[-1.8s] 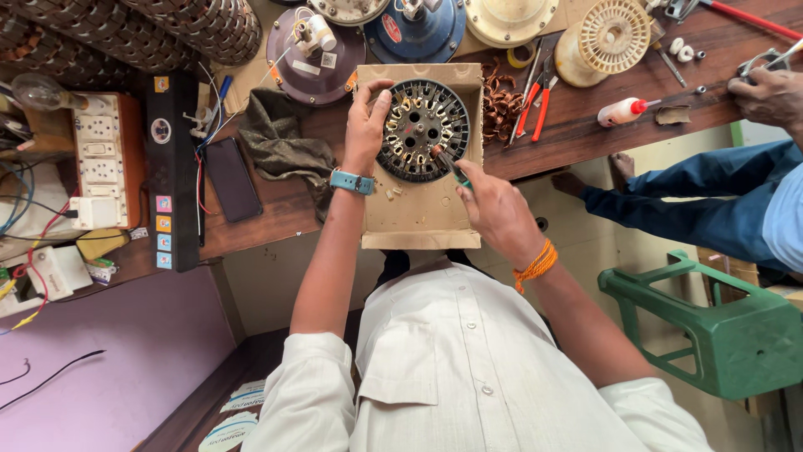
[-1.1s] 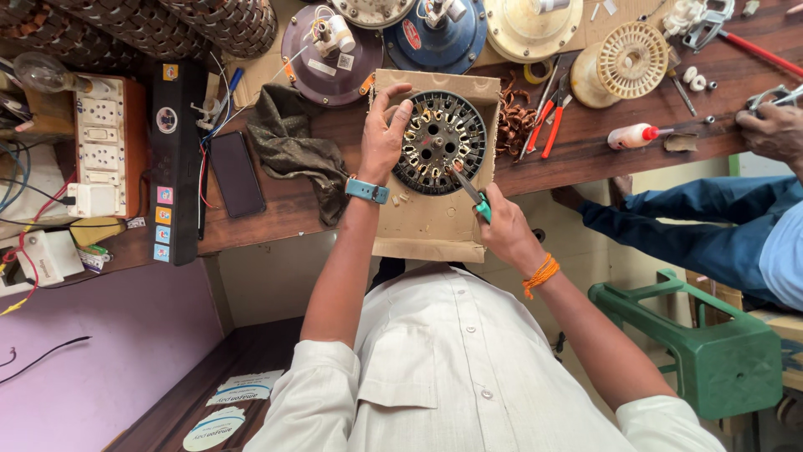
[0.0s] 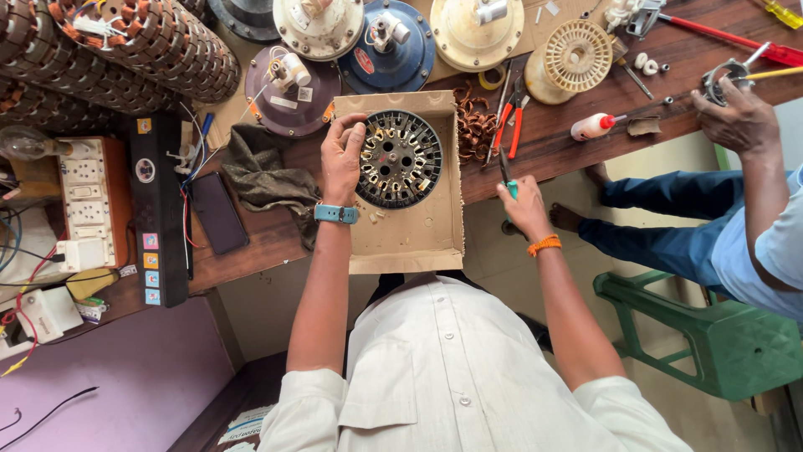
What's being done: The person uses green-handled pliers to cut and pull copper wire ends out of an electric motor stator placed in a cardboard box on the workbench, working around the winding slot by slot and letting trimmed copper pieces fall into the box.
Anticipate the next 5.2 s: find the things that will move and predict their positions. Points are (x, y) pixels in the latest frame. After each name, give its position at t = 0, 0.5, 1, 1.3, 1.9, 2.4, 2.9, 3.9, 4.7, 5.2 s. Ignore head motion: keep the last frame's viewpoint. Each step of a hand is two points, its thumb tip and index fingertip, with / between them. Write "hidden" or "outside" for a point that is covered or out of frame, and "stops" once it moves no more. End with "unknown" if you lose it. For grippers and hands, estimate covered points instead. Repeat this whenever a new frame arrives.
green-handled pliers: (509, 181) (494, 178) (534, 182) (527, 174) (535, 154) stops
right hand: (494, 180)/(504, 183) (513, 164)/(509, 158) (546, 161)/(537, 161) (538, 151)/(530, 149) (557, 165)/(555, 159) (521, 272)/(518, 270) (497, 244)/(491, 241) (502, 265)/(495, 263) stops

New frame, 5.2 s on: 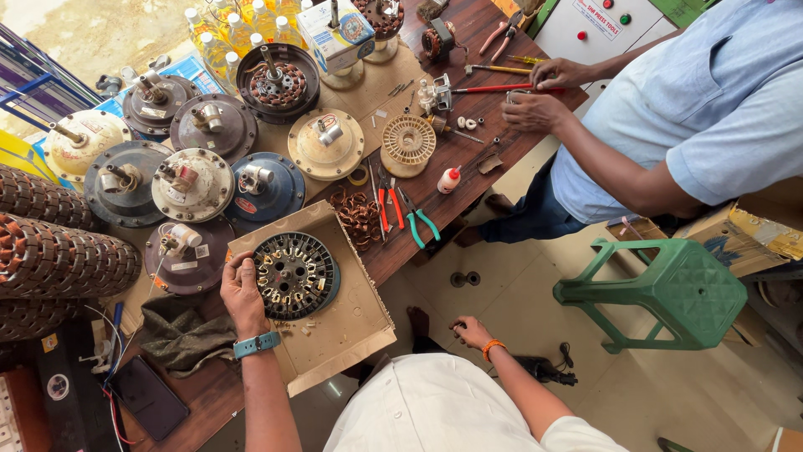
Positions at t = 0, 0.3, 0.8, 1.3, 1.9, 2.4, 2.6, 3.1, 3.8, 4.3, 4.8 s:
round slotted motor stator with shaft: (292, 275) (292, 275) (293, 275) (292, 275) (286, 280) (286, 280) (286, 280) (287, 277) (281, 275) (273, 284) (275, 284)
left hand: (248, 260)/(249, 253) (248, 260)/(250, 254) (249, 259)/(250, 252) (249, 258)/(251, 251) (273, 334)/(245, 332) (289, 335)/(262, 324) (290, 336)/(263, 325) (290, 335)/(263, 324) (287, 338)/(261, 325) (282, 341)/(261, 328) (277, 333)/(247, 316)
right hand: (450, 324)/(444, 324) (451, 324)/(445, 325) (450, 322)/(445, 323) (445, 322)/(439, 324) (454, 300)/(448, 299) (359, 256)/(349, 254) (303, 288)/(286, 283) (319, 312)/(249, 293) (306, 307)/(243, 265) (295, 317)/(249, 267) (332, 258)/(325, 257)

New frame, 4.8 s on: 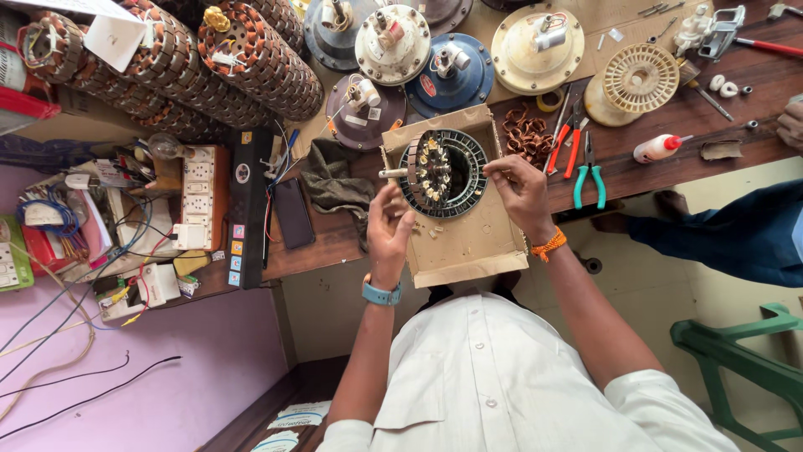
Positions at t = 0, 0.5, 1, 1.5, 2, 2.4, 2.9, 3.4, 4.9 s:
left hand: (412, 215)/(394, 187) (418, 191)/(408, 166) (418, 188)/(409, 162) (410, 185)/(407, 161) (402, 168)/(405, 163) (409, 204)/(408, 197) (417, 217)/(413, 210) (442, 208)/(411, 181) (433, 190)/(393, 152)
right hand: (491, 171)/(486, 167) (438, 176)/(438, 164) (428, 171)/(430, 163) (453, 196)/(424, 169) (448, 210)/(432, 179) (454, 208)/(439, 191) (464, 194)/(452, 187) (479, 185)/(468, 183) (431, 170)/(430, 156)

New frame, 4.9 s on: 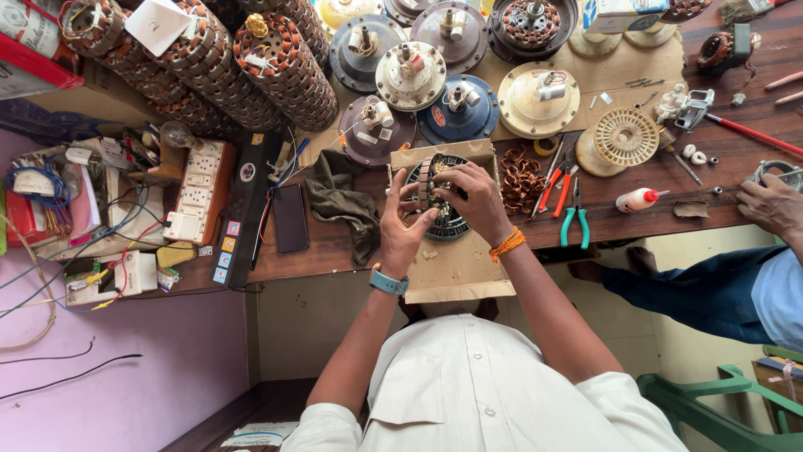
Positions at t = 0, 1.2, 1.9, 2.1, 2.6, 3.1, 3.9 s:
left hand: (435, 210)/(402, 170) (438, 219)/(403, 184) (440, 218)/(409, 186) (441, 217)/(413, 187) (439, 222)/(399, 193) (427, 208)/(390, 164) (432, 208)/(413, 176)
right hand: (436, 190)/(437, 177) (438, 189)/(437, 177) (443, 186)/(445, 176) (452, 183)/(456, 175) (475, 261)/(476, 252) (493, 238)/(488, 231) (439, 185)/(441, 176)

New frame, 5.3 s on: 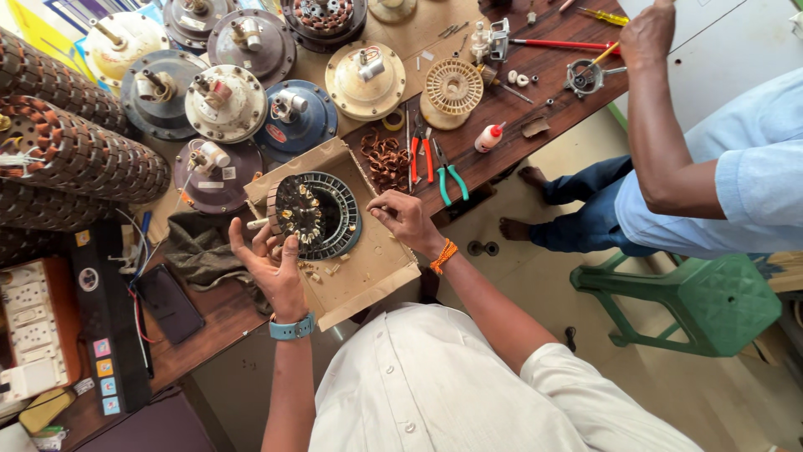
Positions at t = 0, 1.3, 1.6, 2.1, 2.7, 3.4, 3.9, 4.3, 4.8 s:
left hand: (296, 238)/(234, 221) (303, 231)/(241, 216) (304, 231)/(237, 218) (310, 230)/(266, 210) (311, 236)/(269, 223) (299, 232)/(245, 213) (301, 232)/(240, 221) (303, 231)/(243, 220) (313, 237)/(255, 229)
right hand: (371, 212)/(371, 207) (322, 210)/(315, 205) (293, 213)/(280, 201) (315, 201)/(309, 194) (371, 235)/(365, 230) (358, 239)/(355, 231) (339, 222)/(335, 217) (292, 212)/(286, 204) (381, 242)/(379, 236)

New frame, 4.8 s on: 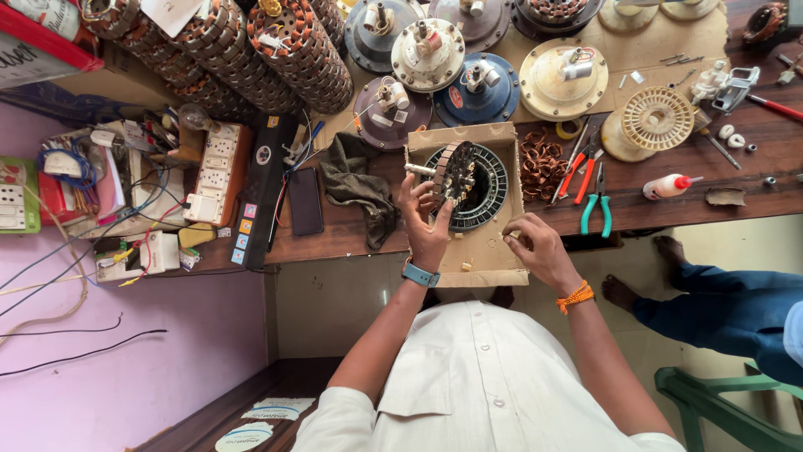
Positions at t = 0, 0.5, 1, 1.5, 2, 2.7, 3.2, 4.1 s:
left hand: (451, 205)/(409, 175) (447, 204)/(400, 163) (451, 206)/(417, 166) (452, 209)/(430, 185) (443, 195)/(403, 158) (443, 195)/(400, 154) (444, 194)/(398, 160) (445, 196)/(405, 164)
right hand: (506, 238)/(507, 232) (477, 195)/(476, 187) (450, 193)/(451, 176) (488, 212)/(488, 204) (505, 233)/(500, 222) (457, 178)/(452, 168) (457, 181)/(452, 169) (484, 205)/(485, 196)

